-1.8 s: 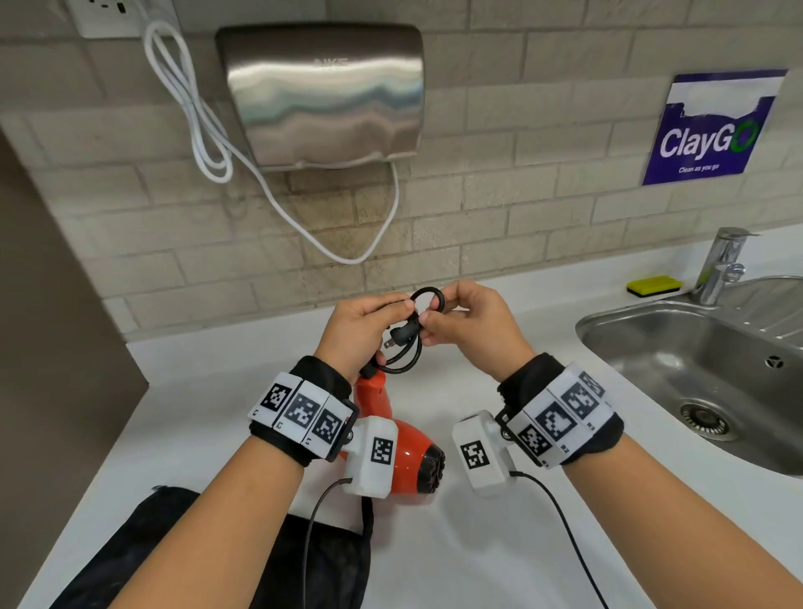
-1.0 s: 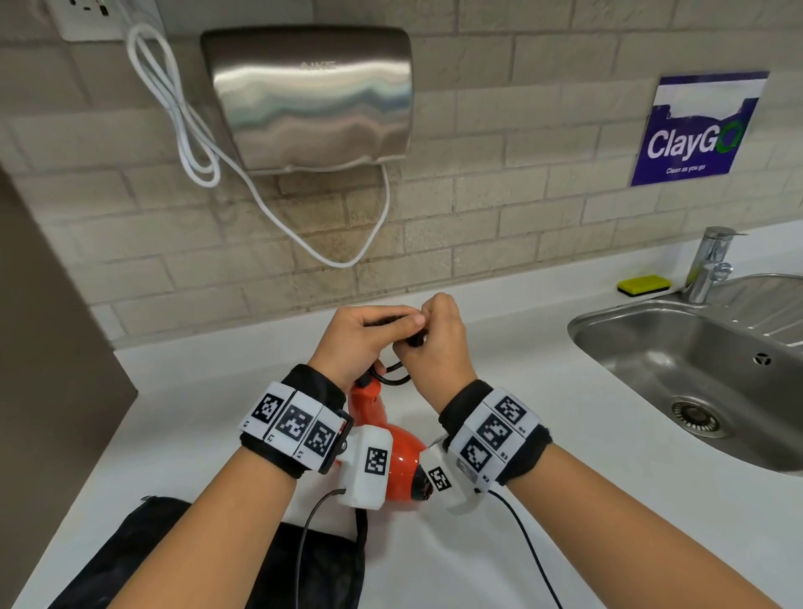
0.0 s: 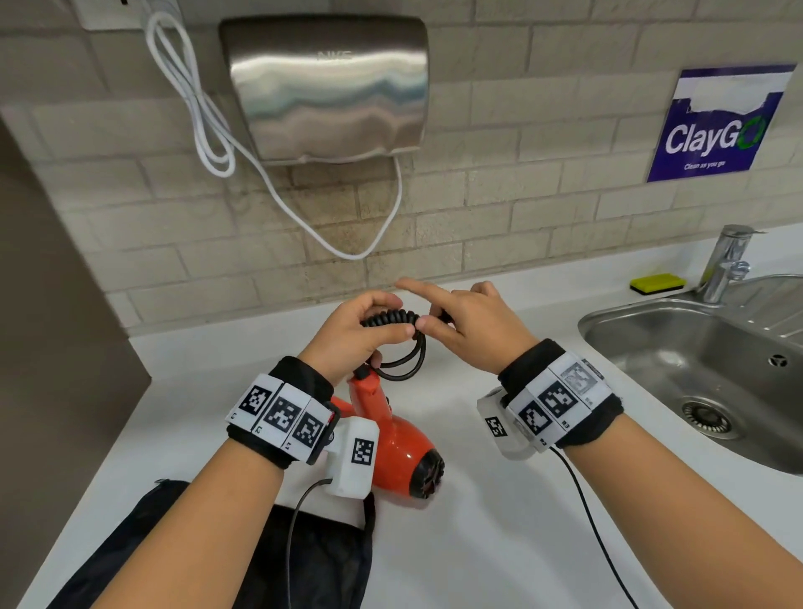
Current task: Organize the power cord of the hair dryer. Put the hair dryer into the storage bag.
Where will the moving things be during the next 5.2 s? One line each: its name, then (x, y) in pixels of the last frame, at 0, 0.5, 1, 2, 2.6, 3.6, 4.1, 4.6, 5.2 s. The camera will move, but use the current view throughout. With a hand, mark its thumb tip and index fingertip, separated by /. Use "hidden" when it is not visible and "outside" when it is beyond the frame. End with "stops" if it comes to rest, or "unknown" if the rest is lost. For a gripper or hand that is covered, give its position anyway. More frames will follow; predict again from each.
orange hair dryer: (397, 450) (394, 443) (413, 435) (338, 379) (353, 385) (333, 408) stops
black power cord: (397, 334) (402, 319) (435, 313) (473, 434) (469, 453) (468, 434) stops
black zippered storage bag: (276, 561) (276, 561) (276, 561) (276, 561) (276, 561) (276, 561) outside (306, 519) (355, 571)
left hand: (410, 326)/(406, 306) (398, 326)/(391, 296) (411, 396)/(396, 355) (385, 420)/(398, 402) (389, 441)/(401, 418) (303, 505)/(322, 479) (271, 522)/(268, 510) (284, 389)/(283, 381) (319, 471)/(322, 472)
right hand: (412, 312)/(395, 272) (415, 315)/(411, 295) (456, 317)/(455, 310) (488, 437)/(493, 435) (484, 449)/(483, 442) (380, 493)/(368, 481) (355, 536)/(342, 532) (386, 399)/(356, 390) (363, 414)/(398, 435)

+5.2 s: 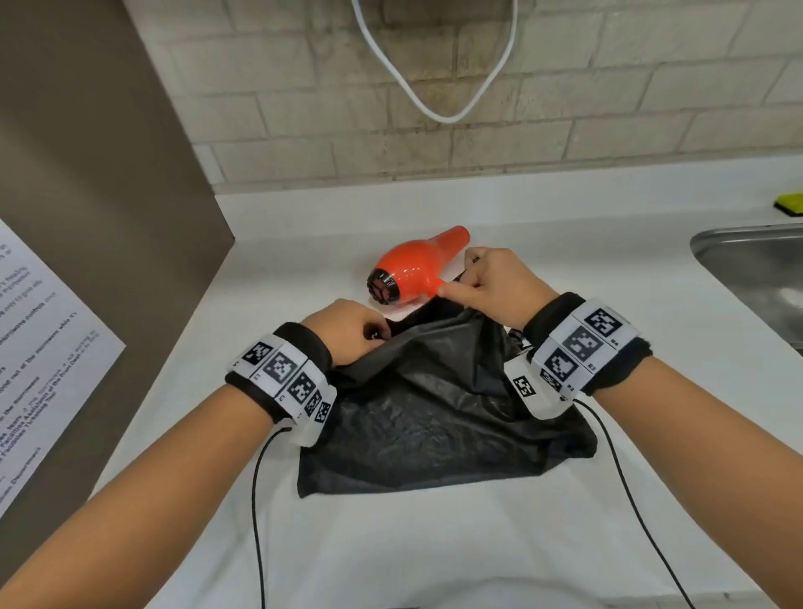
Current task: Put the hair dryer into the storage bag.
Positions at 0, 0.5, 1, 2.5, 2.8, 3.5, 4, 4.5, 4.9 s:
orange hair dryer: (414, 267) (414, 267) (414, 267) (414, 267) (414, 267) (416, 266) (413, 266) (394, 153) (359, 207)
black power cord: (514, 339) hidden hidden hidden (500, 341) hidden hidden (465, 288) (408, 311)
black zippered storage bag: (433, 408) (416, 366) (399, 330) (382, 354) (386, 365) (393, 361) (392, 359) (396, 349) (392, 349)
left hand: (389, 334)/(391, 337) (342, 315)/(353, 306) (367, 299)/(360, 251) (311, 384)/(318, 319) (312, 390)/(335, 339) (331, 399)/(331, 333) (323, 354)/(337, 324) (315, 339)/(346, 306) (331, 327)/(369, 291)
right hand: (440, 286)/(475, 311) (496, 301)/(468, 312) (451, 329)/(465, 336) (478, 321)/(489, 308) (501, 357)/(511, 350) (459, 329)/(493, 337) (483, 331)/(492, 332) (439, 268)/(444, 256) (427, 327)/(430, 312)

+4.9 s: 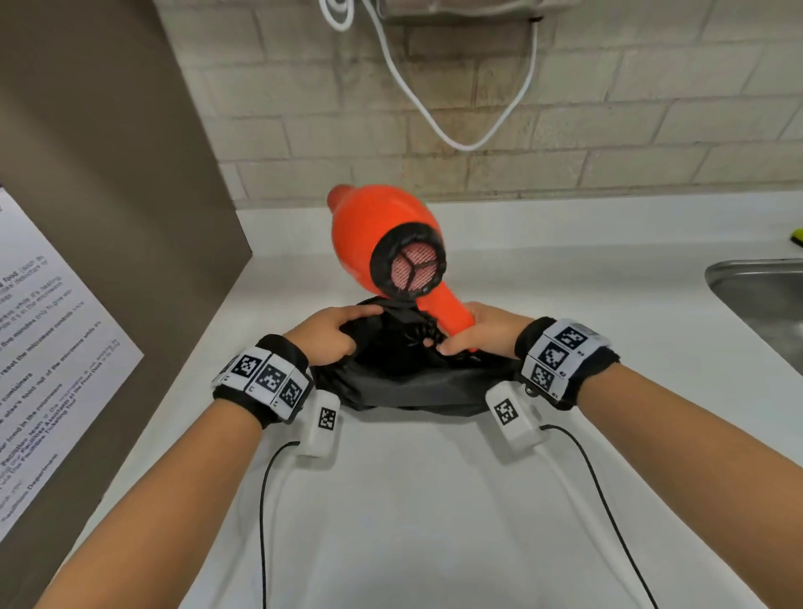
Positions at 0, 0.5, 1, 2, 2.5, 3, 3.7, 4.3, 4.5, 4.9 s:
orange hair dryer: (386, 239) (406, 283) (459, 258) (454, 284) (490, 284) (463, 273) (429, 259) hidden hidden hidden
black zippered storage bag: (404, 370) (396, 369) (395, 348) (413, 326) (435, 342) (435, 307) (453, 327) (448, 316) (438, 324) (432, 346)
left hand: (345, 346)/(383, 311) (333, 327)/(345, 321) (322, 315)/(350, 290) (405, 237)/(428, 203) (447, 326)/(477, 233) (393, 293)/(397, 222) (403, 292)/(411, 251) (356, 245)/(360, 238) (367, 257)/(372, 242) (417, 263)/(409, 264)
right hand: (440, 350)/(444, 335) (492, 392)/(482, 371) (477, 362)/(458, 339) (470, 349)/(447, 323) (464, 353)/(446, 333) (507, 305)/(528, 318) (517, 236)/(515, 228) (528, 250)/(513, 238) (475, 260)/(477, 260) (410, 273)/(424, 287)

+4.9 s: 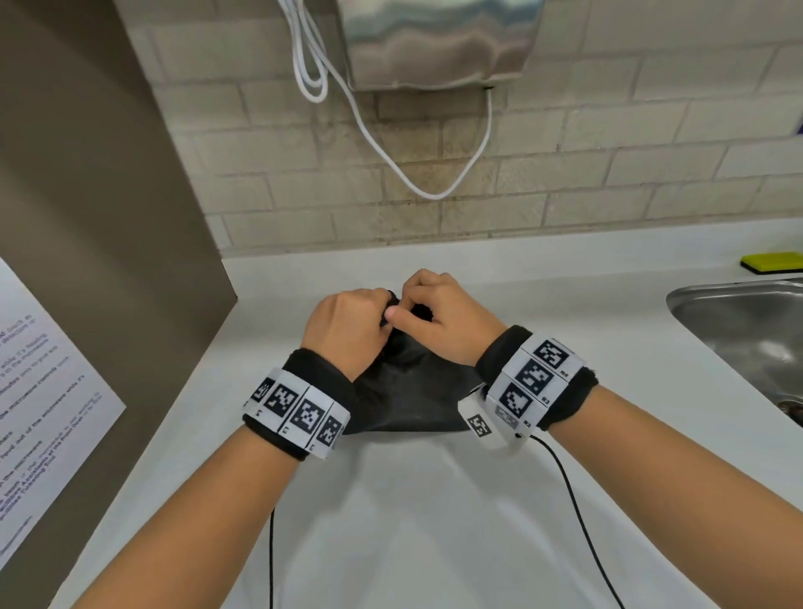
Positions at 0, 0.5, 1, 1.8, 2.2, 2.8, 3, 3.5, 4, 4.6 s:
black zippered storage bag: (408, 383) (411, 387) (407, 363) (432, 349) (413, 342) (314, 306) (309, 311) (314, 326) (298, 323) (290, 314)
left hand: (390, 305)/(384, 305) (391, 323)/(393, 311) (359, 291)/(351, 312) (313, 318)/(350, 317) (304, 299)/(323, 286) (201, 259)/(220, 252) (202, 261)/(223, 254) (249, 291)/(225, 262) (248, 353)/(259, 300) (257, 345)/(255, 315)
right hand: (384, 315)/(398, 328) (389, 321)/(402, 328) (426, 289)/(433, 302) (547, 285)/(545, 290) (501, 262)/(506, 247) (402, 235)/(384, 242) (378, 260)/(371, 252) (373, 293)/(376, 269) (337, 353)/(324, 323) (347, 341)/(336, 321)

